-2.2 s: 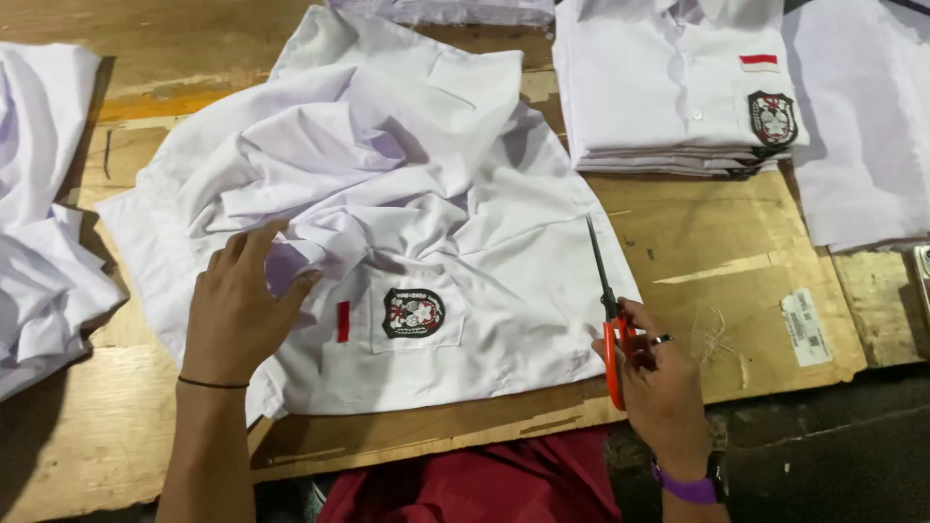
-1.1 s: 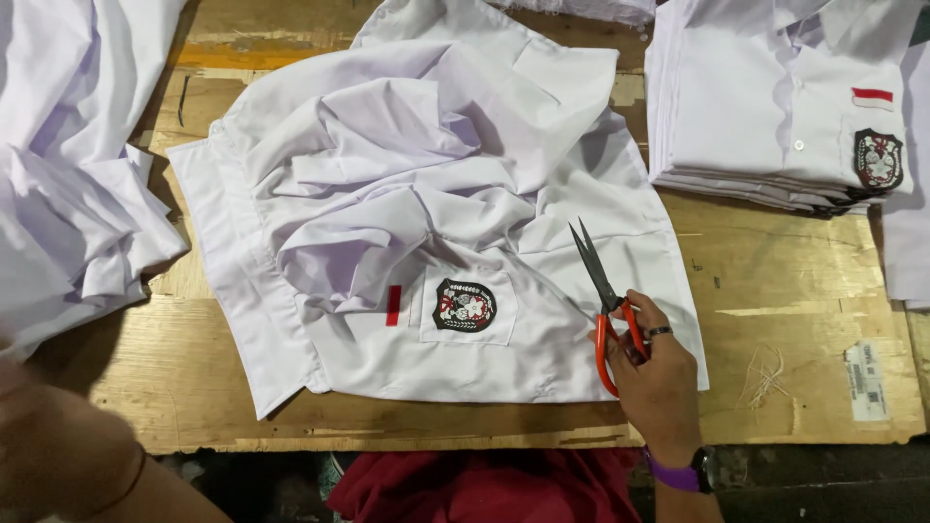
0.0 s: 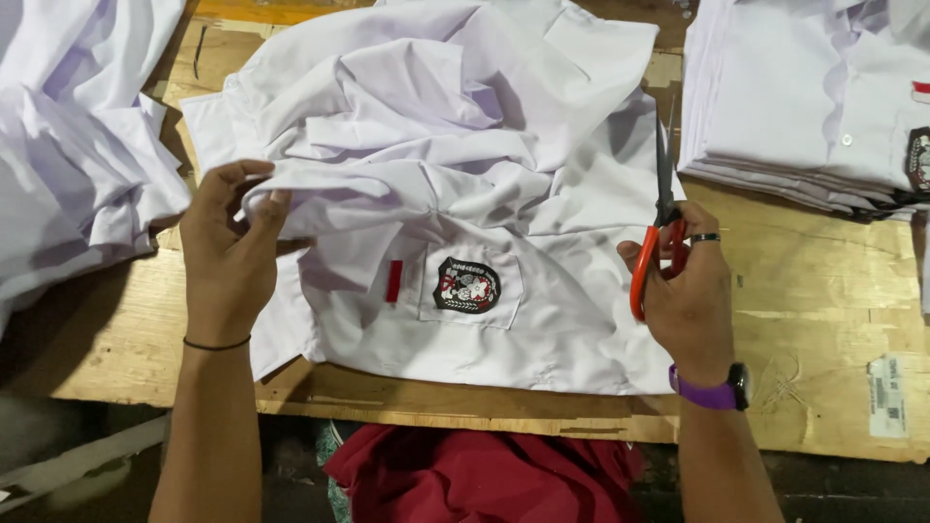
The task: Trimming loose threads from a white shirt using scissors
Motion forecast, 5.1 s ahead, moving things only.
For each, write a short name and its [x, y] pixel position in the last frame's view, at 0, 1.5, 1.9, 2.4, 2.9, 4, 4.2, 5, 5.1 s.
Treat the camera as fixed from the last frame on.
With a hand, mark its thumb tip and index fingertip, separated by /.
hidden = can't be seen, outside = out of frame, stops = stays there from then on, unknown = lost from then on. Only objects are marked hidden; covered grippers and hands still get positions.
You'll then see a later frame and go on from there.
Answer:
red-handled scissors: [666, 214] [604, 304] [551, 314] [509, 309] [501, 303] [500, 303] [500, 303] [535, 322] [545, 328]
left hand: [270, 189]/[261, 170] [427, 244]/[430, 237] [424, 241]/[427, 234] [425, 242]/[428, 229] [424, 239]/[427, 232] [425, 242]/[429, 238] [424, 244]/[427, 239] [385, 222]/[386, 217] [379, 225]/[381, 223]
right hand: [616, 238]/[663, 214] [581, 335]/[602, 293] [540, 346]/[560, 295] [514, 344]/[521, 289] [505, 338]/[515, 285] [509, 336]/[514, 288] [505, 335]/[513, 289] [533, 357]/[550, 309] [547, 364]/[562, 314]

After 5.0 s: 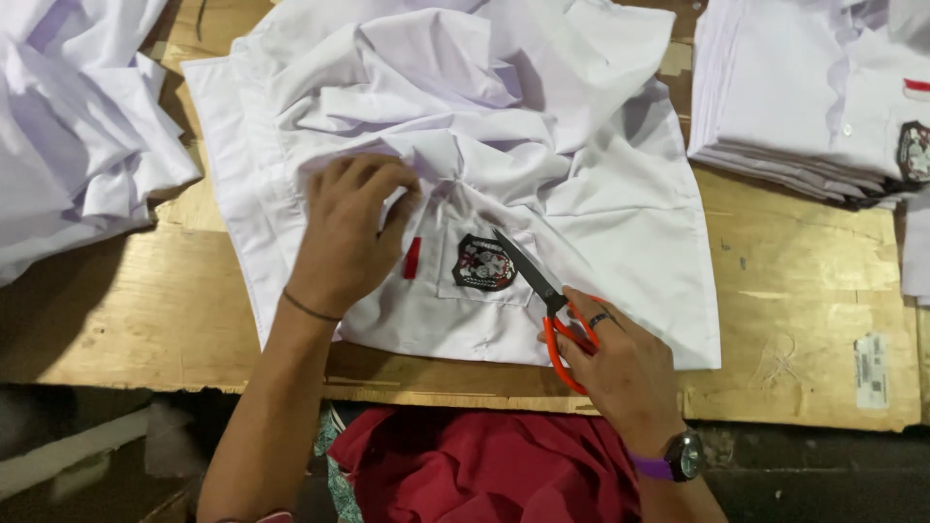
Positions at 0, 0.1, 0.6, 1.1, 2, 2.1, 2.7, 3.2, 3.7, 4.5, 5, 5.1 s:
red-handled scissors: [554, 302] [564, 309] [559, 303] [582, 302] [568, 297] [553, 292] [520, 280] [515, 276] [508, 270] [503, 264] stops
left hand: [414, 197]/[416, 191] [414, 197]/[417, 195] [792, 352]/[797, 372] [831, 374]/[875, 391] [439, 223]/[430, 227] [435, 216]/[428, 227] [431, 225]/[431, 223] [435, 225]/[435, 223] [435, 228]/[442, 216] stops
right hand: [552, 337]/[570, 289] [565, 344]/[581, 295] [554, 336]/[578, 294] [552, 324]/[575, 274] [564, 330]/[580, 283] [553, 326]/[564, 278] [530, 314]/[536, 266] [526, 304]/[531, 259] [520, 298]/[521, 251] [514, 296]/[513, 247] stops

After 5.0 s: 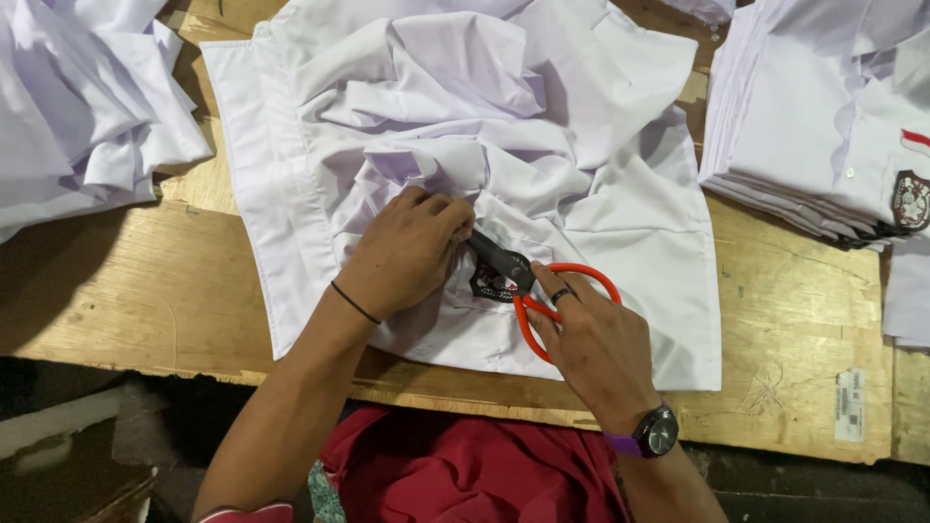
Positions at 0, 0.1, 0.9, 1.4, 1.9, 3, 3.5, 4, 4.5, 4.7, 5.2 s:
red-handled scissors: [522, 276] [522, 276] [525, 275] [579, 299] [588, 325] [594, 312] [605, 315] [615, 315] [613, 316] [611, 316] [556, 323]
left hand: [453, 236]/[466, 225] [453, 237]/[466, 227] [457, 236]/[465, 226] [445, 209]/[442, 218] [459, 207]/[451, 221] [813, 415]/[872, 428] [431, 273]/[455, 239] [431, 238]/[431, 236] [419, 249]/[432, 236] [424, 240]/[428, 236] [420, 247]/[430, 245]
right hand: [529, 310]/[533, 264] [529, 309]/[534, 263] [537, 310]/[541, 263] [575, 328]/[594, 284] [593, 361]/[604, 308] [583, 315]/[616, 276] [598, 345]/[613, 310] [600, 336]/[614, 315] [605, 342]/[621, 311] [604, 342]/[619, 313] [556, 356]/[567, 307]

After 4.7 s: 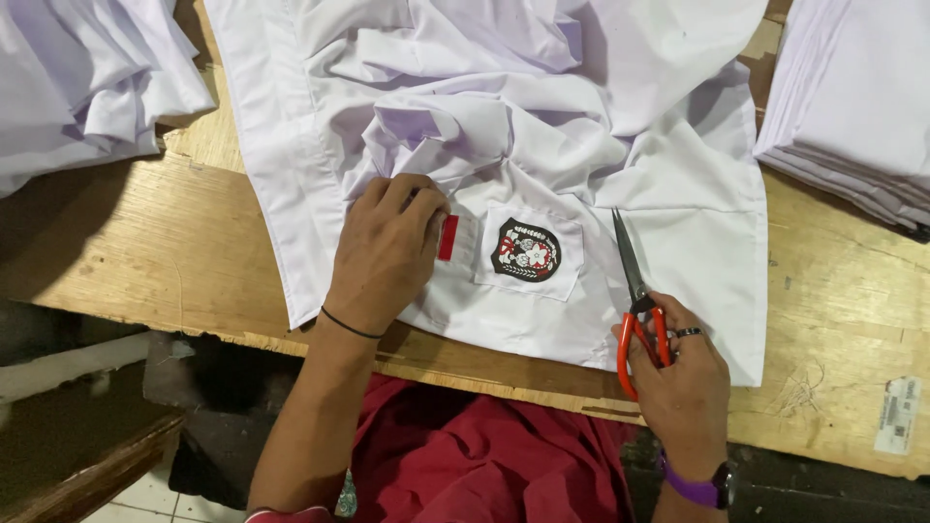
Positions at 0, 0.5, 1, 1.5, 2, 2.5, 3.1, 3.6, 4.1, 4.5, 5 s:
red-handled scissors: [639, 302] [576, 307] [524, 280] [528, 285] [531, 288] [528, 282] [528, 281] [543, 295] [552, 295] [557, 293] [617, 278]
left hand: [437, 209]/[442, 205] [432, 217]/[443, 215] [437, 218]/[444, 217] [441, 217]/[443, 218] [442, 216]/[442, 220] [439, 215]/[441, 222] [440, 215]/[444, 219] [424, 202]/[436, 204] [828, 464]/[807, 467] [879, 472]/outside [496, 211]/[490, 180]
right hand: [628, 330]/[648, 299] [573, 342]/[590, 291] [529, 315]/[539, 270] [533, 320]/[541, 269] [535, 323]/[540, 271] [531, 316]/[540, 268] [530, 316]/[540, 268] [546, 330]/[554, 282] [549, 325]/[568, 283] [559, 329]/[572, 280] [616, 314]/[626, 263]

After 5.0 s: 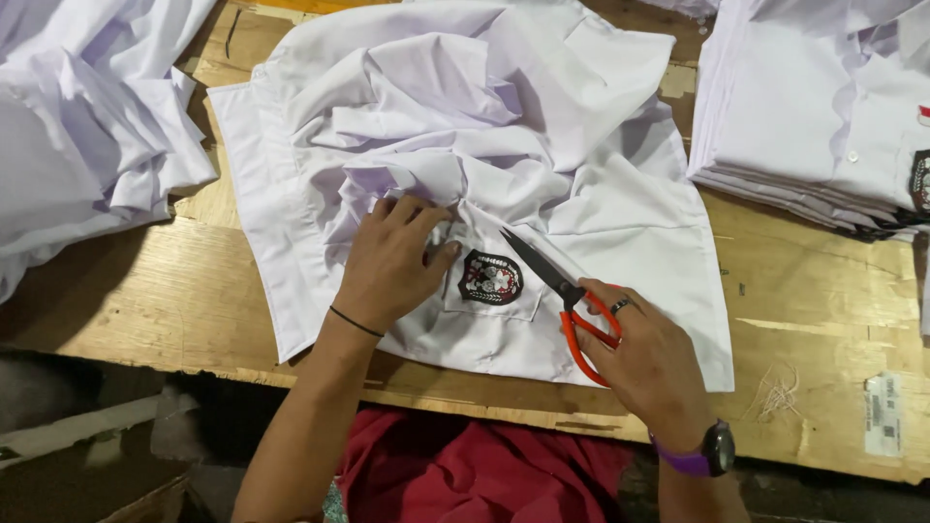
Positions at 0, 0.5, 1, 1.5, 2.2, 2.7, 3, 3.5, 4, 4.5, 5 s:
red-handled scissors: [571, 295] [552, 299] [531, 289] [528, 285] [513, 278] [555, 285] [571, 302] [582, 301] [615, 360] [606, 350] [607, 342]
left hand: [457, 244]/[448, 217] [455, 243]/[450, 227] [444, 238]/[442, 235] [442, 235]/[440, 232] [444, 235]/[442, 234] [430, 223]/[431, 222] [769, 420]/[758, 436] [780, 449]/[818, 456] [507, 325]/[496, 311] [488, 308]/[496, 312] [495, 307]/[502, 305]
right hand: [574, 328]/[578, 280] [556, 330]/[564, 287] [535, 319]/[542, 276] [533, 318]/[542, 271] [524, 307]/[527, 263] [559, 322]/[567, 274] [571, 328]/[584, 289] [583, 333]/[596, 289] [627, 392]/[638, 342] [623, 378]/[629, 336] [624, 370]/[624, 329]

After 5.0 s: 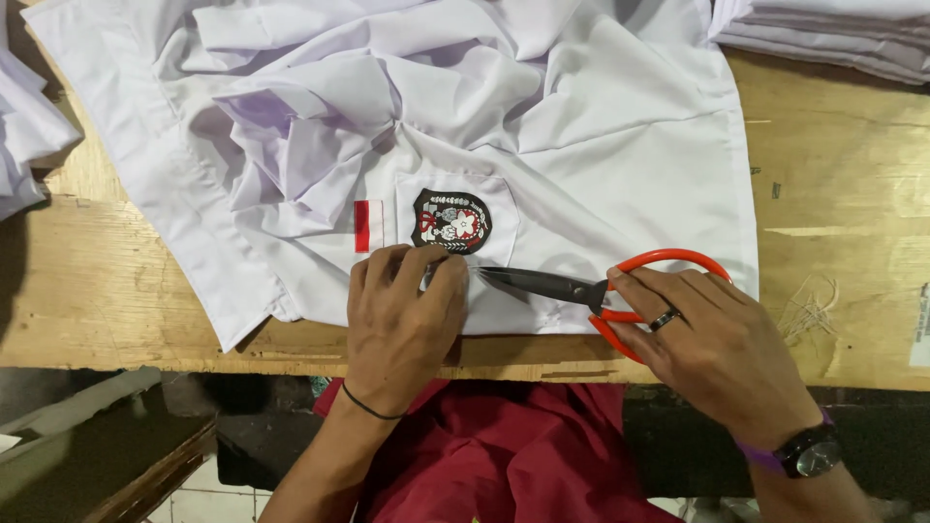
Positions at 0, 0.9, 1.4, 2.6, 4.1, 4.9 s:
red-handled scissors: [593, 293] [584, 291] [580, 289] [594, 298] [573, 291] [618, 273]
left hand: [450, 268]/[456, 266] [457, 262]/[456, 269] [462, 270]/[460, 267] [464, 265]/[465, 267] [447, 278]/[461, 269] [492, 296]/[495, 293]
right hand: [615, 323]/[612, 278] [606, 319]/[607, 278] [602, 313]/[605, 276] [617, 327]/[618, 278] [597, 317]/[598, 270] [633, 301]/[647, 256]

